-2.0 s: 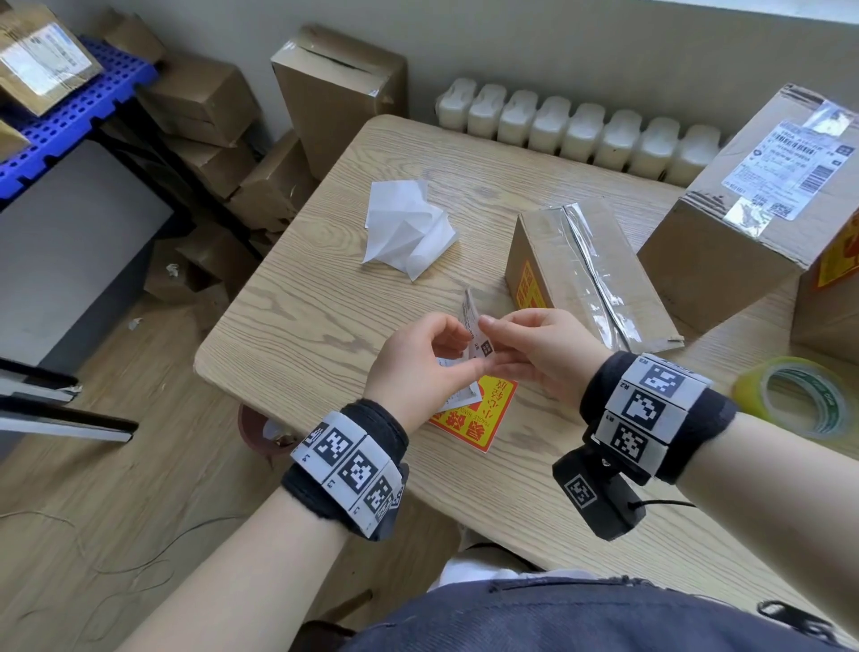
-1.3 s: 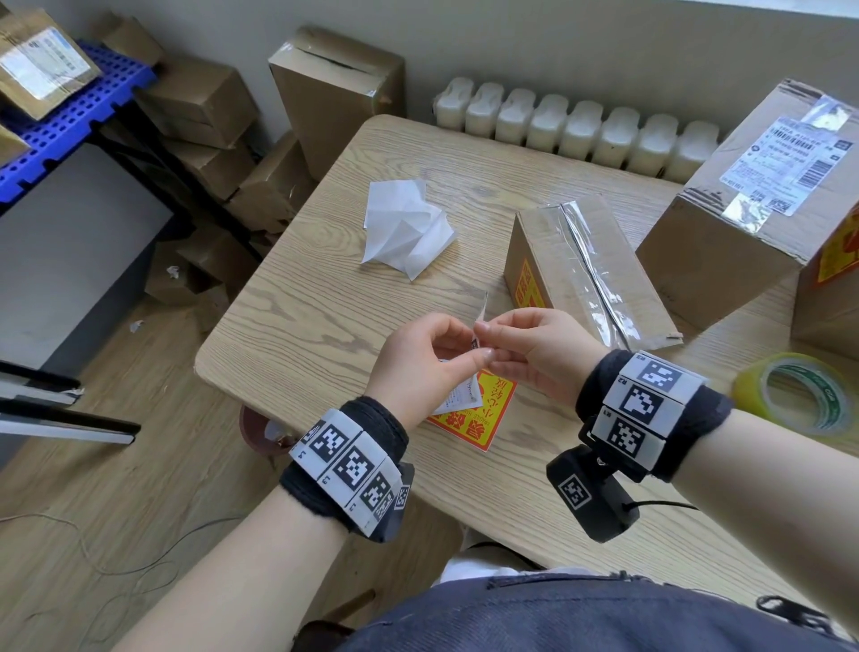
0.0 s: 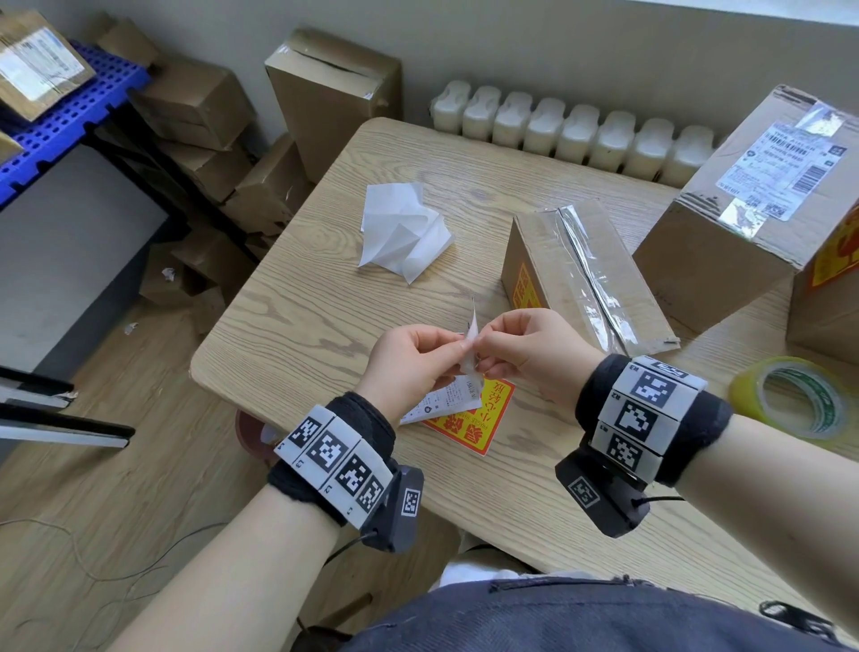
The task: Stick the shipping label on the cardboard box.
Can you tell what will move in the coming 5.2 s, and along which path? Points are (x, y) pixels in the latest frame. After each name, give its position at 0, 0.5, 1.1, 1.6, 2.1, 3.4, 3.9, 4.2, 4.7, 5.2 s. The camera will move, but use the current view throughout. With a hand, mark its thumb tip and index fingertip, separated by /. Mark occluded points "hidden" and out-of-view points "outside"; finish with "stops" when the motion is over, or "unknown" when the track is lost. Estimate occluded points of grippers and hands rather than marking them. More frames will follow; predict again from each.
white shipping label: (471, 341) (468, 338) (458, 341) (375, 333) (337, 309) (417, 261) (593, 267) (611, 269) (596, 275) (595, 278)
label backing sheet with printed stub: (451, 395) (450, 398) (445, 399) (439, 366) (433, 355) (431, 372) (426, 358) stops
left hand: (469, 340)/(471, 345) (469, 343)/(465, 348) (460, 341)/(458, 352) (322, 324)/(328, 325) (278, 315)/(290, 308) (404, 267)/(417, 268) (530, 225)/(544, 242) (563, 300)/(557, 283) (586, 306)/(559, 248) (595, 312)/(563, 243)
right hand: (472, 343)/(475, 350) (444, 374)/(468, 359) (445, 363)/(463, 342) (503, 340)/(503, 324) (511, 344)/(507, 337) (453, 327)/(473, 281) (619, 242)/(621, 247) (638, 244)/(639, 249) (608, 246)/(612, 251) (608, 250)/(613, 248)

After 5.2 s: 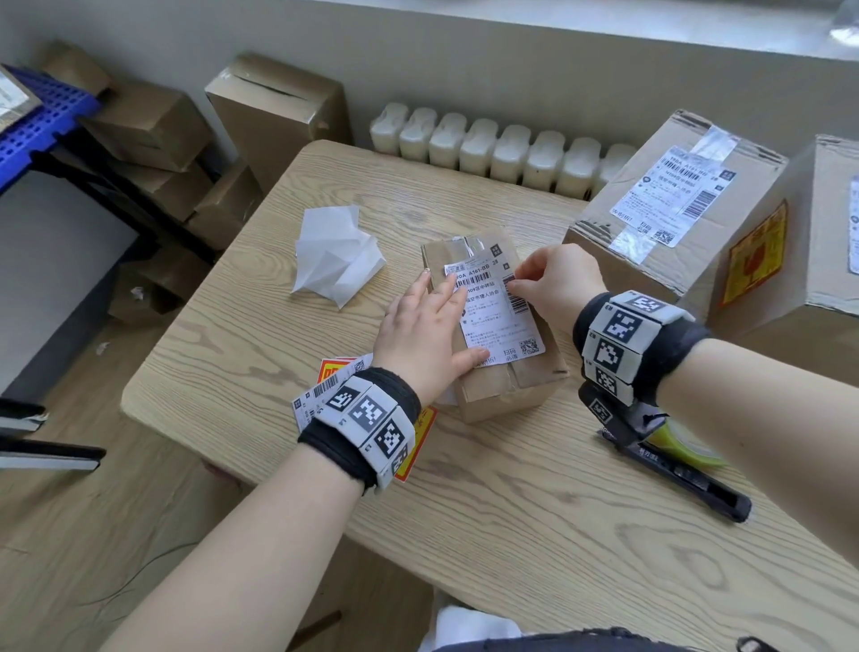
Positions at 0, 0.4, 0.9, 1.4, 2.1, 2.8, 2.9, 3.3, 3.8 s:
left hand: (490, 342)/(463, 273) (487, 346)/(455, 272) (485, 352)/(450, 266) (480, 352)/(424, 275) (482, 353)/(459, 364) (488, 359)/(467, 277) (485, 362)/(452, 263) (486, 365)/(433, 264) (484, 363)/(452, 277)
right hand: (508, 278)/(513, 277) (484, 290)/(490, 249) (474, 308)/(478, 252) (509, 370)/(507, 311) (508, 398)/(518, 352) (488, 313)/(473, 275) (483, 310)/(470, 265) (479, 317)/(488, 254) (507, 358)/(485, 343)

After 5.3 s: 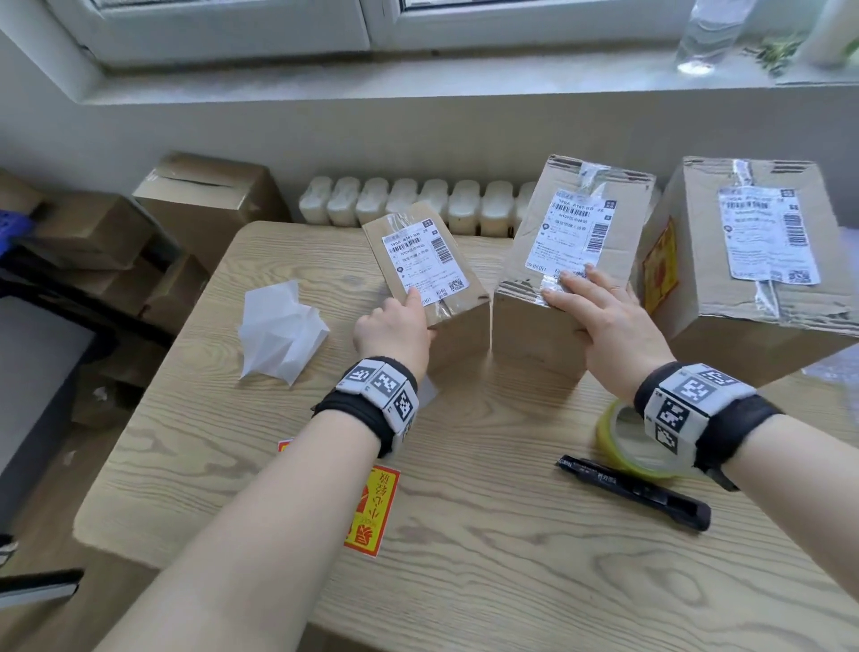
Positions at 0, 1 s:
right hand: (595, 325)/(547, 286) (581, 336)/(544, 276)

